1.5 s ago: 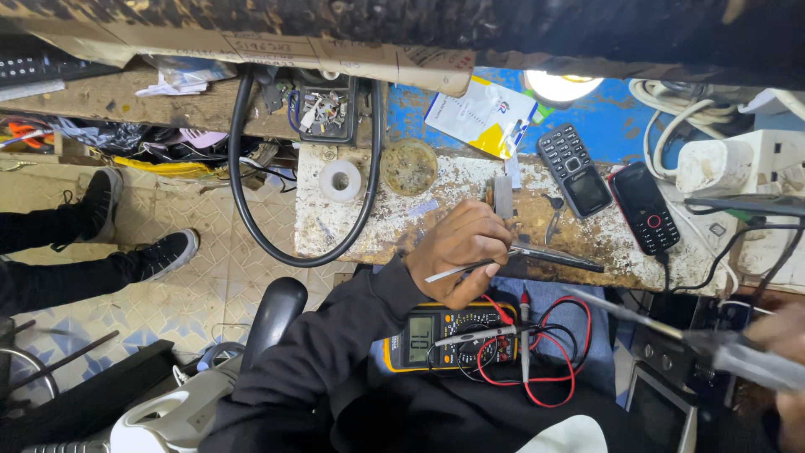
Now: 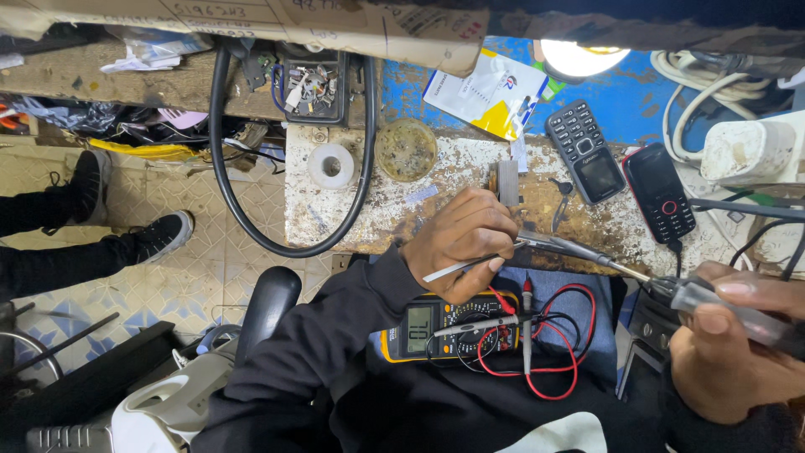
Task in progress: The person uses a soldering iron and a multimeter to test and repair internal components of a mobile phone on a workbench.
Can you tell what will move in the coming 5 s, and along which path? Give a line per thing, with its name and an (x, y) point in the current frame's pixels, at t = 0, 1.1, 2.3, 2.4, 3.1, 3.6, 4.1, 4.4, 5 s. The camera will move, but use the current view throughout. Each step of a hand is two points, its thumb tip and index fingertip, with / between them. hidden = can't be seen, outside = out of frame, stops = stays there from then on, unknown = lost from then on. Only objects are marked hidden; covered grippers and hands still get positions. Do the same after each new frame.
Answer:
soldering iron: (686, 297) (669, 302) (646, 308) stops
right hand: (716, 303)/(734, 305) (700, 312)/(734, 322) (662, 319)/(713, 317) (660, 319)/(710, 316) (656, 320)/(707, 319) (667, 317)/(718, 325) (649, 321)/(698, 315) stops

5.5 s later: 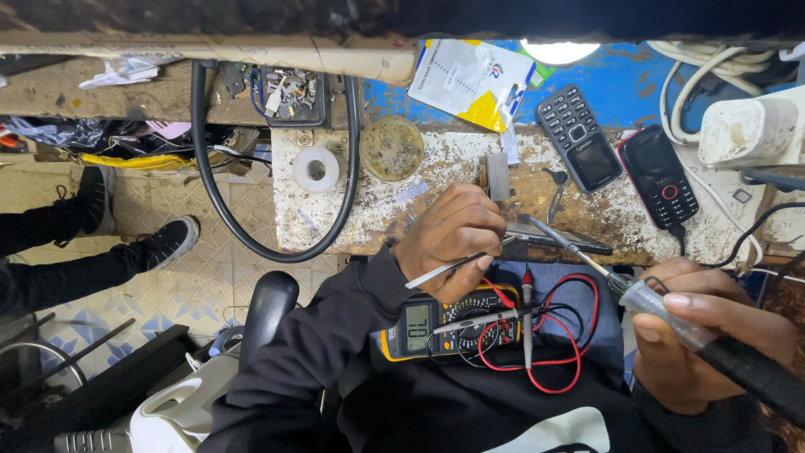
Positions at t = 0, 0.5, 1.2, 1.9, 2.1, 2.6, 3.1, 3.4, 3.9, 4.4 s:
soldering iron: (645, 301) (639, 293) (600, 262) (602, 264) (602, 262) (601, 267) (602, 269) (606, 272) (660, 311) (647, 299)
right hand: (645, 316)/(692, 304) (622, 311)/(666, 289) (575, 288)/(583, 267) (581, 290)/(586, 269) (577, 291)/(586, 268) (578, 297)/(586, 272) (575, 297)/(586, 274) (578, 295)/(587, 273) (668, 327)/(685, 311) (650, 306)/(663, 281)

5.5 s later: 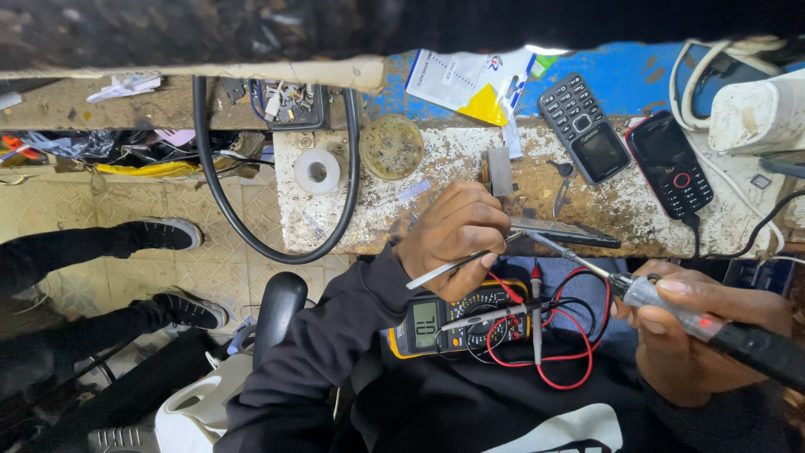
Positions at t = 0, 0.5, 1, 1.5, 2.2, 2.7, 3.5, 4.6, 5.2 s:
right hand: (655, 299)/(677, 291) (652, 302)/(684, 294) (652, 306)/(684, 293) (646, 307)/(666, 284) (640, 306)/(666, 298) (644, 309)/(680, 296) (640, 306)/(670, 297) (640, 311)/(674, 296) (642, 315)/(679, 301)

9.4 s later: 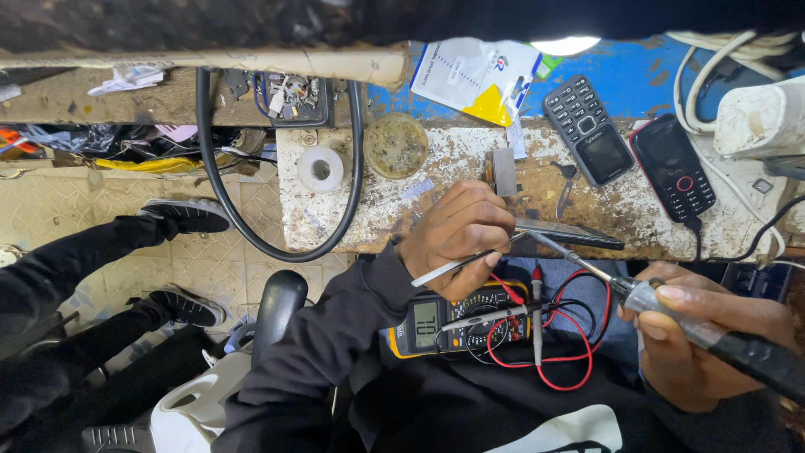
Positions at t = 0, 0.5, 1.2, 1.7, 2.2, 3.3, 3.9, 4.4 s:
soldering iron: (645, 298) (645, 298) (645, 297) (646, 298) (647, 298) (649, 299) (612, 254) (584, 234)
opened black smartphone: (558, 233) (558, 234) (557, 233) (557, 233) (558, 233) (558, 234) (552, 234) (543, 237)
right hand: (648, 311)/(673, 295) (647, 308)/(671, 293) (646, 313)/(668, 297) (646, 316)/(671, 297) (648, 313)/(684, 301) (646, 318)/(676, 301) (593, 289)/(596, 262) (575, 249)/(554, 249)

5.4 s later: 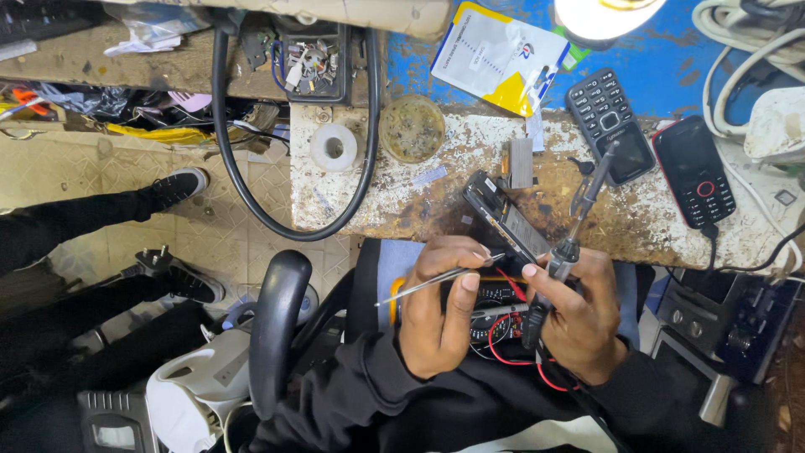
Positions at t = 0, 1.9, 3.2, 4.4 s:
metal tweezers: (440, 278) (474, 162) stops
opened black smartphone: (513, 225) (494, 331) (475, 311) (458, 330)
left hand: (466, 277)/(479, 260) (428, 293)/(454, 285) (451, 290)/(459, 248) (465, 371)/(444, 298)
right hand: (536, 271)/(532, 272) (661, 263)/(661, 237) (803, 409)/outside (536, 381)/(539, 360)

